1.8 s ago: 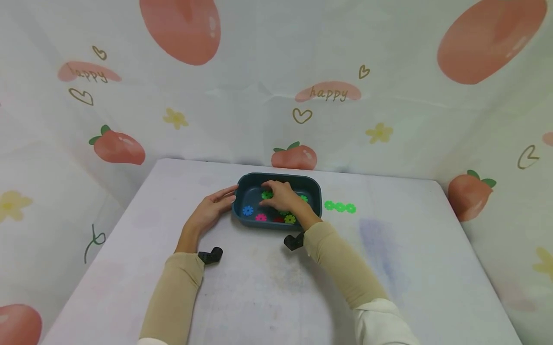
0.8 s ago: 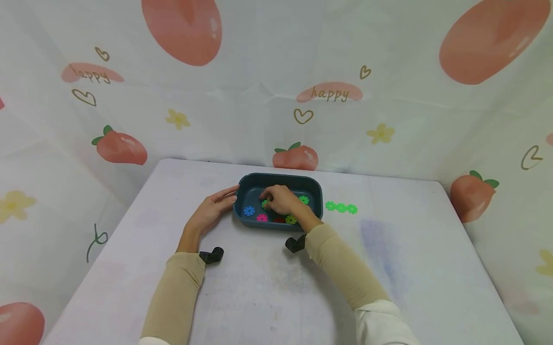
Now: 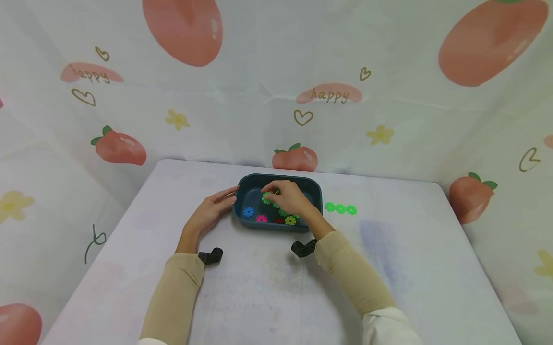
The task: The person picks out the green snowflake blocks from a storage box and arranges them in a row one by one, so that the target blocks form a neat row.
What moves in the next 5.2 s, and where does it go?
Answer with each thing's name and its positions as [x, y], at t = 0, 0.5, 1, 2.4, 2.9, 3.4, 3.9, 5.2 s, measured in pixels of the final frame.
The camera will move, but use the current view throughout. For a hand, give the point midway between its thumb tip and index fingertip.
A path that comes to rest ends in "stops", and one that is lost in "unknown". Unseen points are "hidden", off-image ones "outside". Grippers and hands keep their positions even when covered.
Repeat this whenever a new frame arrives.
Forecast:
green snowflake block: [266, 198] [273, 195] [284, 192] [316, 187] [332, 192] [350, 200] [361, 207] [362, 212]
right hand: [261, 195] [269, 193] [280, 190] [315, 184] [331, 190] [350, 199] [363, 205] [366, 194]

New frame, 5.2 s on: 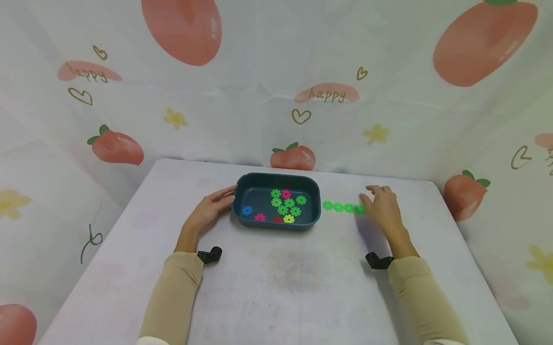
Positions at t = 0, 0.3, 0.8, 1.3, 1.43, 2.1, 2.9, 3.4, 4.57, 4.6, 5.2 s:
right hand: [364, 192] [364, 179] [353, 169] [334, 168] [328, 168] [301, 173] [277, 186] [266, 189] [269, 195] [269, 195] [266, 202]

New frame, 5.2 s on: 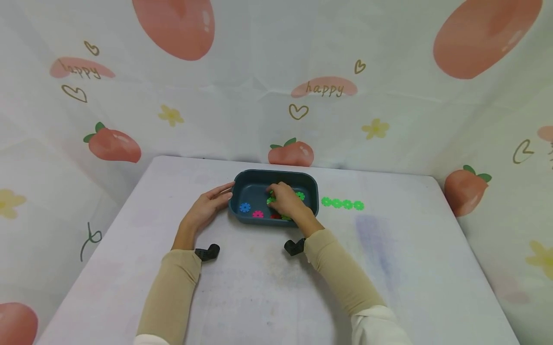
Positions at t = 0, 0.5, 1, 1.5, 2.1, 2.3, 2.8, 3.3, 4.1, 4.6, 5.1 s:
green snowflake block: [270, 201] [268, 200] [273, 190] [284, 188] [294, 190] [297, 188] [309, 187] [321, 188] [341, 196] [358, 200] [368, 203]
right hand: [264, 199] [261, 201] [267, 190] [277, 188] [288, 189] [292, 189] [305, 188] [318, 186] [340, 195] [357, 197] [370, 201]

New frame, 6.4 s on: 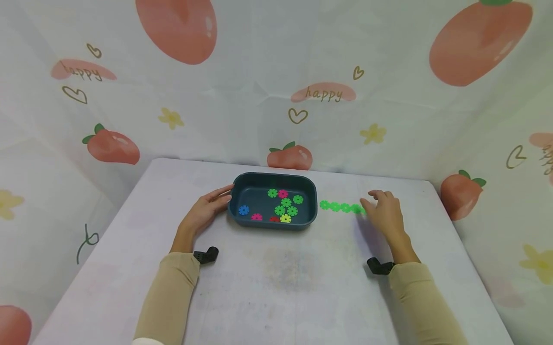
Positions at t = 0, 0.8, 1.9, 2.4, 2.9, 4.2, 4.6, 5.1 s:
right hand: [365, 198] [347, 180] unknown

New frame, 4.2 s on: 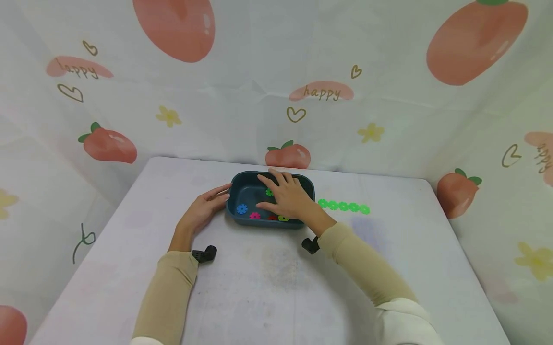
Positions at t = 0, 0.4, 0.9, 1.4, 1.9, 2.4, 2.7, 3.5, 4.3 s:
right hand: [255, 192] [252, 191] [254, 189] [260, 193] [261, 198] [261, 201] [262, 202] [262, 189] [269, 185]

